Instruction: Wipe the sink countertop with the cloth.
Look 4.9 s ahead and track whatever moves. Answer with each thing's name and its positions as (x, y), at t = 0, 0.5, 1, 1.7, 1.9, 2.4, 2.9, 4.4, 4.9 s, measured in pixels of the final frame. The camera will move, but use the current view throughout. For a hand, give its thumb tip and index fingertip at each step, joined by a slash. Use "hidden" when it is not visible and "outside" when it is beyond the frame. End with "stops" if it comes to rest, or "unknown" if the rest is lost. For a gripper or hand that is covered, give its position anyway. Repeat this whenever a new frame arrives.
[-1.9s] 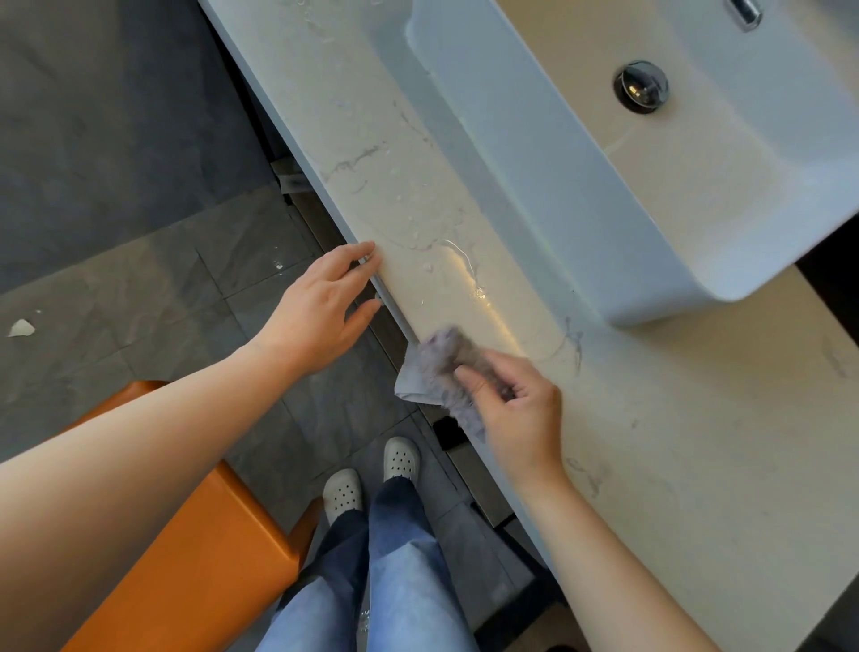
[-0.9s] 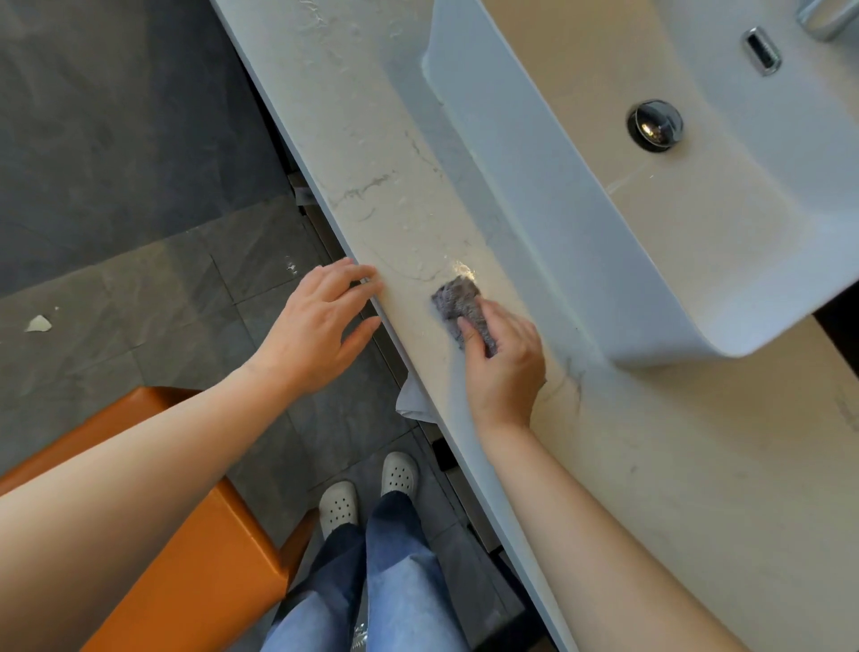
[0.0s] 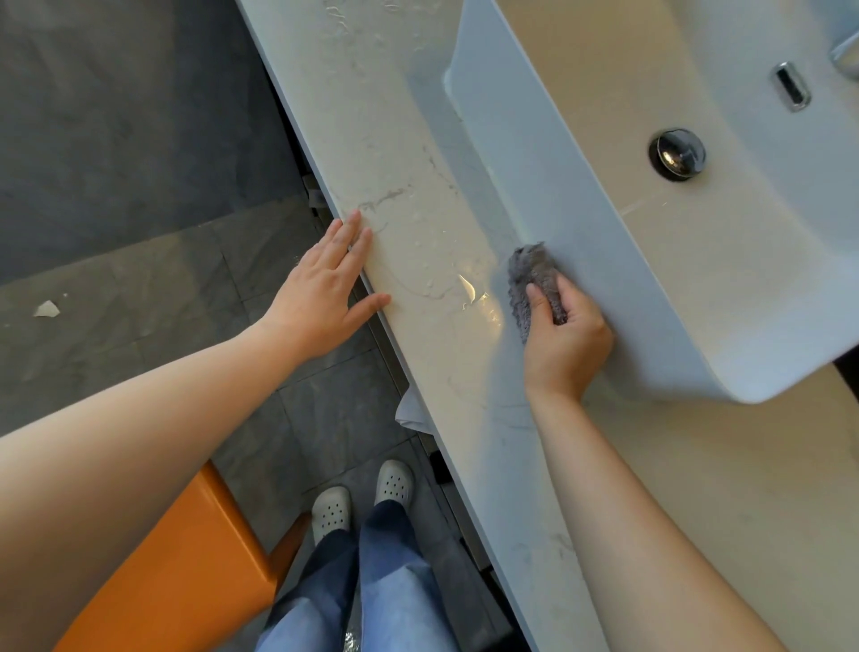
gray cleaning cloth: (534, 284) (505, 261) (415, 325) (522, 263) (513, 247) (505, 235) (425, 258) (485, 199) (423, 204)
left hand: (388, 293)/(364, 223) (387, 291)/(365, 221) (367, 279)/(367, 220) (374, 277)/(366, 221) (374, 280)/(368, 224) (363, 229)/(362, 197) (358, 232)/(360, 191) (356, 219)/(333, 148) (342, 204)/(334, 154)
right hand: (535, 288)/(547, 272) (505, 266)/(518, 252) (415, 339)/(429, 311) (525, 261)/(537, 244) (515, 250)/(530, 236) (506, 235)/(522, 223) (423, 268)/(439, 249) (487, 203)/(505, 192) (423, 217)/(440, 197)

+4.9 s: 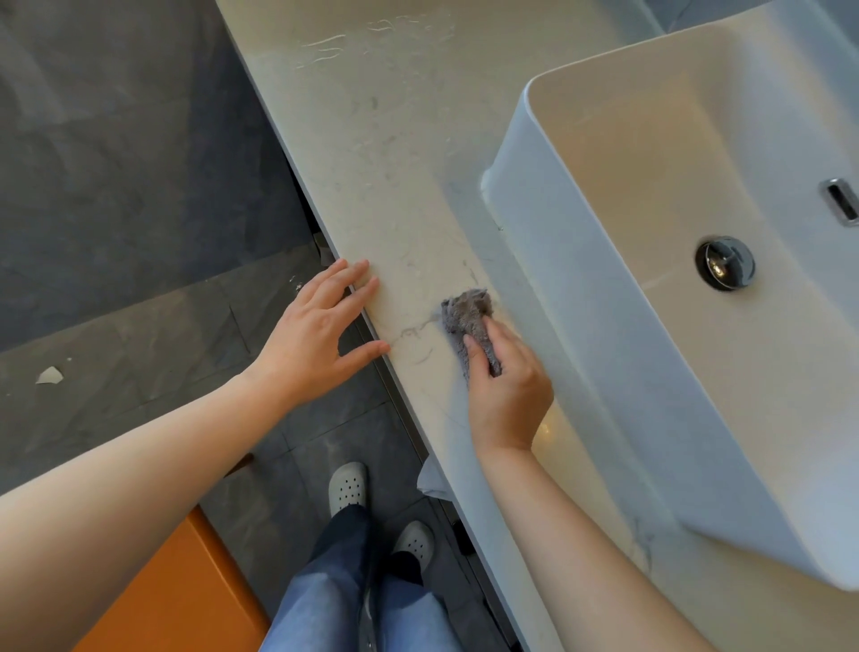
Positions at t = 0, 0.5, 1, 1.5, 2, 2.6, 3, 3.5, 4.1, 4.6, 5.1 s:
gray cleaning cloth: (468, 327) (433, 403) (516, 283) (500, 257) (404, 315) (495, 284) (493, 257) (465, 235) (355, 313) (474, 251) (466, 204)
left hand: (389, 340)/(374, 277) (361, 329)/(369, 281) (367, 332)/(372, 281) (360, 283)/(351, 238) (351, 279)/(348, 243) (349, 275)/(348, 244) (349, 277)/(349, 242) (337, 266)/(347, 243) (319, 228)/(328, 201) stops
right hand: (469, 341)/(485, 319) (435, 395)/(454, 368) (518, 292)/(532, 275) (504, 263)/(517, 247) (405, 328)/(418, 305) (496, 272)/(513, 254) (494, 264)/(513, 244) (469, 246)/(482, 230) (355, 315)/(369, 287) (464, 262)/(498, 242) (466, 214)/(484, 202)

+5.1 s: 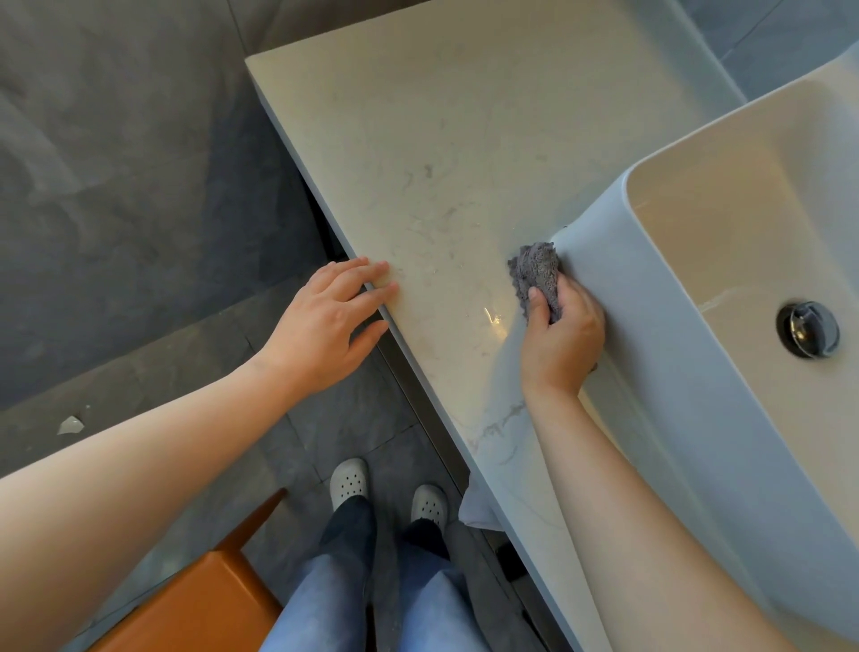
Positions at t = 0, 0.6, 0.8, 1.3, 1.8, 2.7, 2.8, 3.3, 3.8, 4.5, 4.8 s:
gray cleaning cloth: (536, 280) (434, 348) (414, 383) (534, 283) (525, 264) (414, 303) (398, 315) (533, 253) (477, 234) (378, 266) (509, 128)
left hand: (384, 321)/(390, 289) (369, 307)/(384, 278) (365, 309)/(382, 281) (380, 301)/(384, 289) (377, 263)/(364, 224) (361, 234)/(365, 205) (359, 236)/(365, 205) (359, 234)/(364, 203) (351, 225)/(362, 202) (307, 192)/(321, 180) (338, 101)/(355, 98)
right hand: (537, 292)/(554, 276) (437, 364)/(455, 338) (420, 388)/(429, 355) (532, 294)/(555, 270) (530, 276)/(549, 255) (421, 321)/(433, 292) (407, 333)/(416, 299) (530, 252)/(550, 237) (466, 247)/(491, 228) (378, 259)/(399, 233) (506, 113)/(530, 88)

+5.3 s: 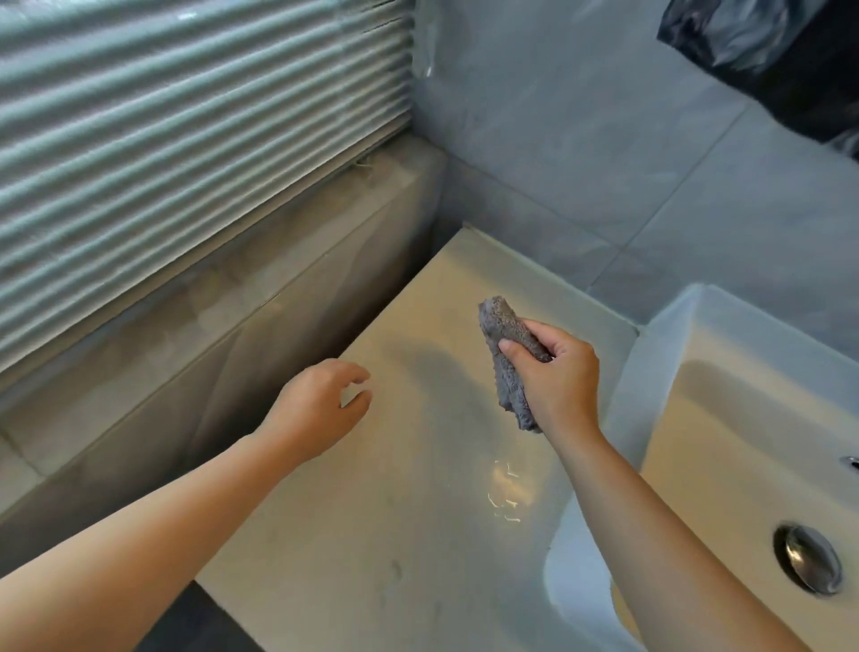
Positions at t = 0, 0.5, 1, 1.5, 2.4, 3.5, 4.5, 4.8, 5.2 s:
gray cleaning cloth: (509, 352) (499, 256) (472, 237) (446, 255) (492, 265) (515, 295) (545, 305) (509, 324) (600, 311)
left hand: (368, 389)/(368, 371) (396, 308)/(388, 316) (397, 299)/(394, 319) (396, 302)/(395, 317) (397, 304)/(389, 322) stops
right hand: (505, 343)/(507, 320) (498, 247)/(503, 232) (470, 243)/(475, 236) (441, 256)/(448, 248) (488, 273)/(496, 263) (501, 304)/(506, 292) (545, 316)/(554, 305) (515, 337)/(519, 320) (604, 325)/(612, 315)

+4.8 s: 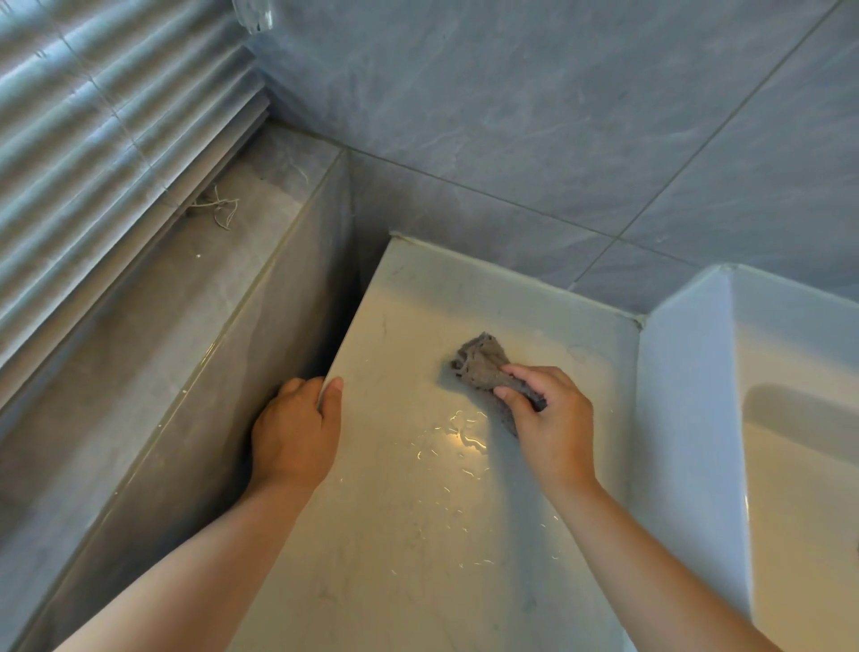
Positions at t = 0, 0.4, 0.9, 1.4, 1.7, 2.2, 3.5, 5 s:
gray cleaning cloth: (491, 372) (593, 312) (556, 355) (607, 316) (615, 323) (573, 393) (590, 413) (443, 389)
left hand: (329, 380)/(324, 402) (329, 380)/(324, 402) (330, 380)/(325, 400) (328, 380)/(322, 403) (329, 380)/(323, 400) (330, 380)/(321, 401) (331, 378)/(320, 398) (311, 441)/(316, 445)
right hand: (503, 389)/(503, 364) (602, 331)/(608, 314) (564, 380)/(572, 360) (620, 335)/(620, 315) (606, 343)/(618, 325) (592, 406)/(595, 382) (593, 415)/(604, 390) (458, 414)/(458, 384)

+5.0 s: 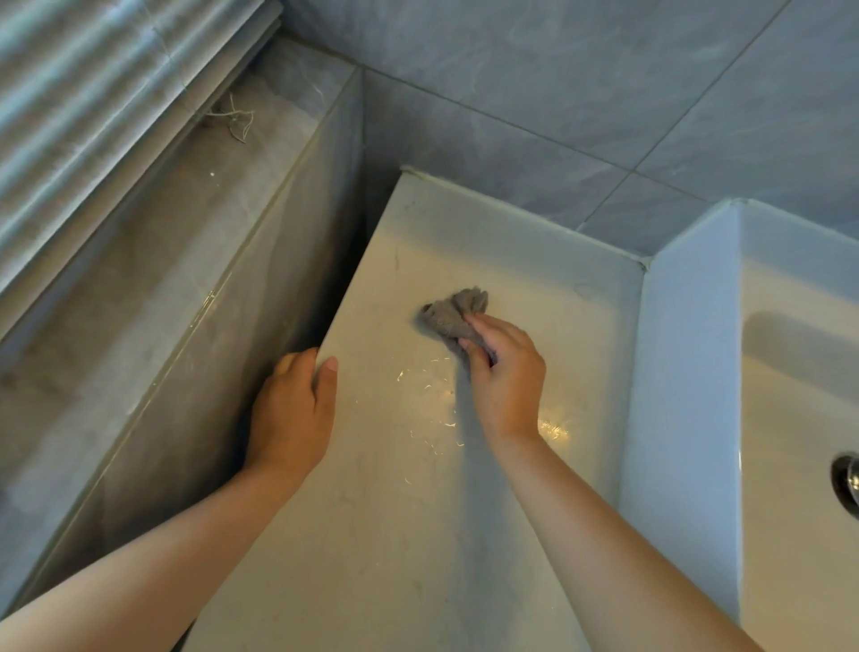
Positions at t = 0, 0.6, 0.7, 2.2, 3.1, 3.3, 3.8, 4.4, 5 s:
gray cleaning cloth: (455, 319) (475, 275) (454, 286) (361, 265) (307, 408) (396, 310) (353, 439) (459, 377) (467, 539)
left hand: (329, 362)/(330, 371) (335, 364)/(332, 367) (333, 365)/(333, 363) (303, 427)/(302, 408) (267, 489)/(275, 477) (267, 488)/(279, 478) (278, 496)/(272, 457) (292, 519)/(274, 462) (329, 521)/(329, 470)
right hand: (469, 343)/(470, 314) (476, 293)/(482, 271) (459, 310)/(466, 284) (374, 275)/(369, 253) (324, 404)/(311, 383) (405, 315)/(408, 292) (362, 459)/(355, 434) (470, 396)/(472, 370) (478, 503)/(456, 492)

